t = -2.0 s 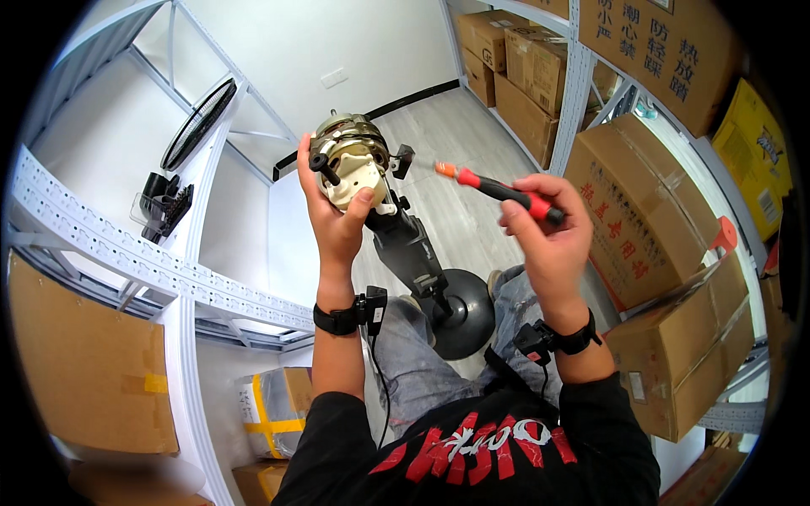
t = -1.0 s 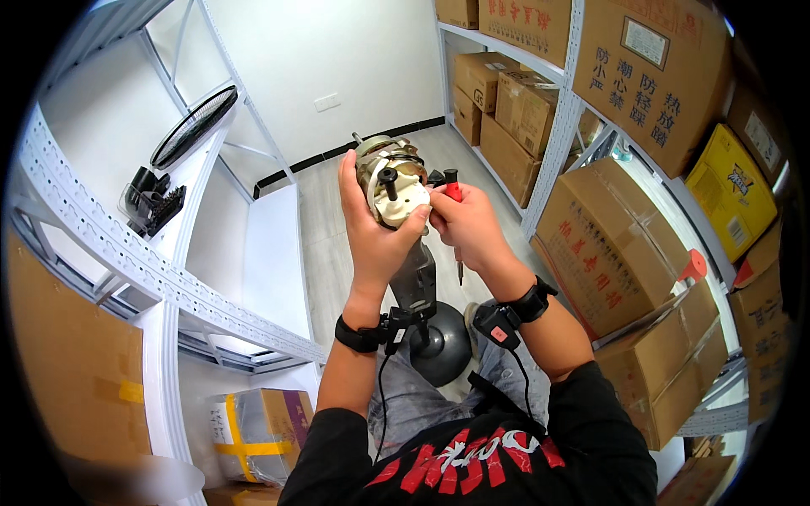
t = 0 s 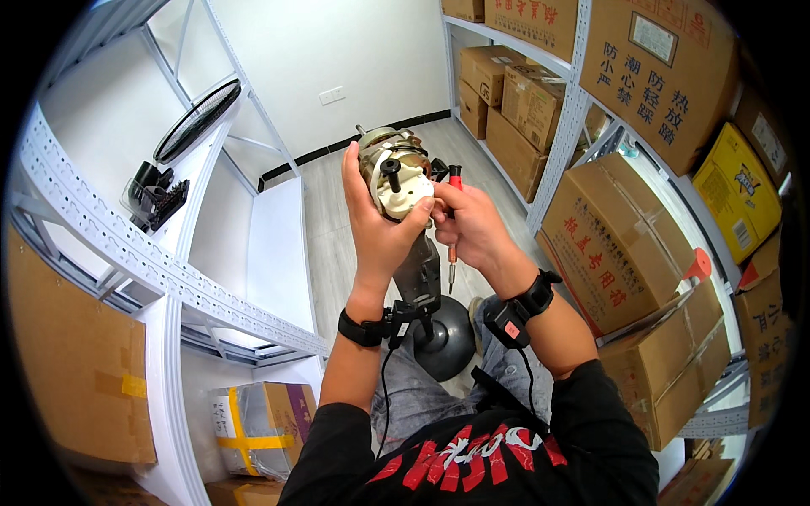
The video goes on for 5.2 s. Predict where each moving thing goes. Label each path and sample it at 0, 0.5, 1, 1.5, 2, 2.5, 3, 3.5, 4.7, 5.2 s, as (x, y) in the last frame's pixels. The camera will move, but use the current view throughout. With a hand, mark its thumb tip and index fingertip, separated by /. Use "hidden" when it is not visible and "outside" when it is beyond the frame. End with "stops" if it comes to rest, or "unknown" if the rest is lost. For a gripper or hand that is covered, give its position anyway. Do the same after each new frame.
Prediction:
red and black screwdriver: (454, 218) (458, 212) (450, 217) (456, 215) (456, 214) (453, 215) (453, 215) (474, 216) (446, 217) (449, 223)
white plastic gearbox with black knob: (402, 191) (403, 190) (401, 190) (402, 189) (403, 189) (402, 189) (400, 190) (400, 190) (383, 199) (376, 205)
left hand: (426, 199)/(355, 147) (425, 200)/(354, 146) (425, 198)/(356, 144) (422, 197)/(353, 145) (424, 198)/(353, 145) (424, 199)/(352, 144) (422, 199)/(354, 144) (421, 199)/(354, 143) (389, 220)/(353, 201) (386, 224)/(354, 202)
right hand: (431, 184)/(434, 198) (430, 181)/(437, 192) (427, 183)/(431, 197) (431, 180)/(434, 195) (429, 183)/(434, 195) (429, 181)/(435, 194) (428, 181)/(436, 195) (446, 190)/(452, 197) (413, 218)/(414, 216) (412, 226)/(410, 223)

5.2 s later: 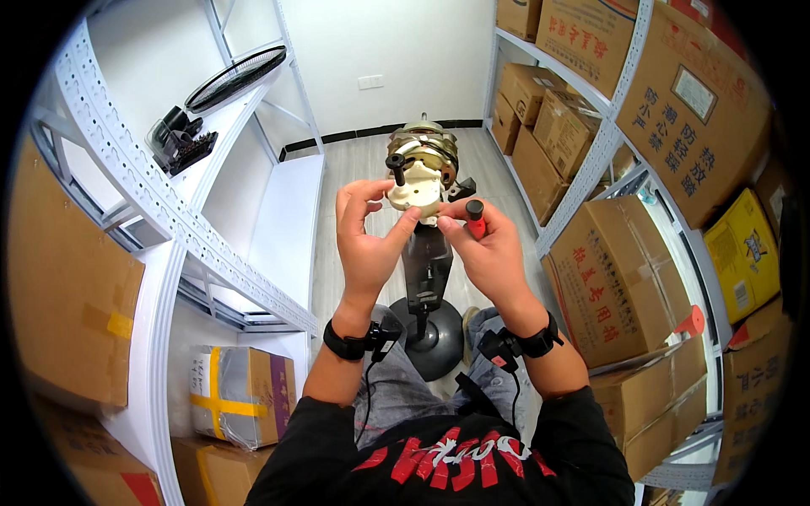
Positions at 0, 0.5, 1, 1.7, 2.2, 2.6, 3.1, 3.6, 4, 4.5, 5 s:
red and black screwdriver: (476, 224) (494, 223) (503, 233) (474, 282) (542, 265) (594, 227) (585, 229) (546, 236) (489, 215) (497, 218) (513, 215)
white plastic gearbox with black knob: (415, 190) (435, 198) (439, 199) (430, 198) (430, 198) (430, 198) (430, 198) (430, 198) (430, 197) (440, 204) (450, 199)
small metal screw: hidden (457, 216) (469, 224) (416, 290) (212, 176) hidden hidden hidden hidden hidden hidden
left hand: (416, 212)/(389, 184) (425, 226)/(413, 194) (421, 228)/(417, 193) (428, 294)/(428, 284) (218, 164)/(218, 162) (197, 154)/(196, 156) (194, 155)/(197, 152) (290, 165)/(292, 152) (417, 226)/(406, 185) (420, 229)/(411, 182) (443, 201)/(457, 176)
right hand: (441, 219)/(439, 216) (461, 219)/(461, 219) (474, 229)/(472, 228) (440, 287)/(442, 286) (526, 279)/(522, 267) (580, 223)/(576, 216) (572, 226)/(570, 218) (513, 236)/(518, 219) (448, 224)/(465, 178) (452, 230)/(470, 186) (470, 226)/(482, 177)

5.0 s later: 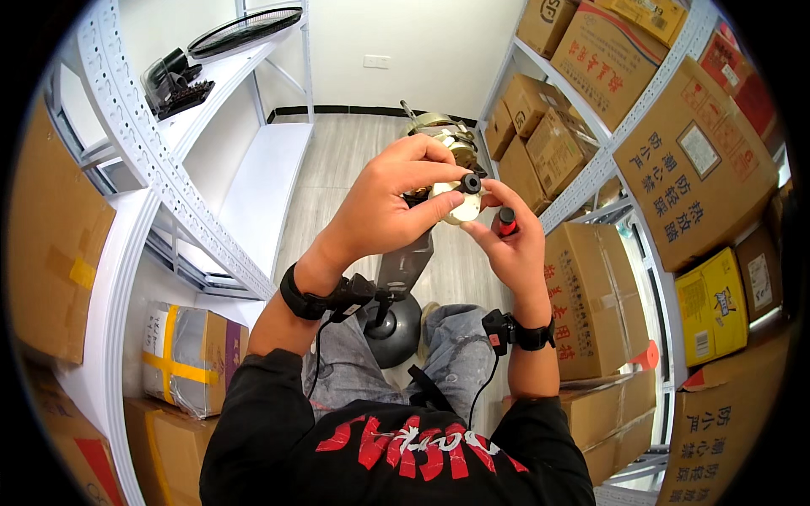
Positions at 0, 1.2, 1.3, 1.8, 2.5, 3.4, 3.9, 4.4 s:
red and black screwdriver: (506, 225) (490, 251) (482, 255) (474, 228) (527, 203) (575, 196) (499, 291) hidden
white plastic gearbox with black knob: (457, 200) (440, 217) (435, 217) (445, 203) (480, 186) (522, 163) (453, 276) (435, 278)
left hand: (445, 199)/(464, 177) (422, 238)/(422, 204) (416, 239)/(411, 202) (428, 231)/(418, 188) (420, 217)/(422, 182) (452, 223)/(448, 211) (426, 300)/(435, 249) (437, 307)/(423, 254)
right hand: (462, 227)/(483, 182) (455, 254)/(468, 195) (449, 255)/(461, 195) (439, 233)/(463, 176) (478, 214)/(493, 171) (515, 189)/(537, 151) (448, 305)/(467, 245) (434, 302)/(436, 244)

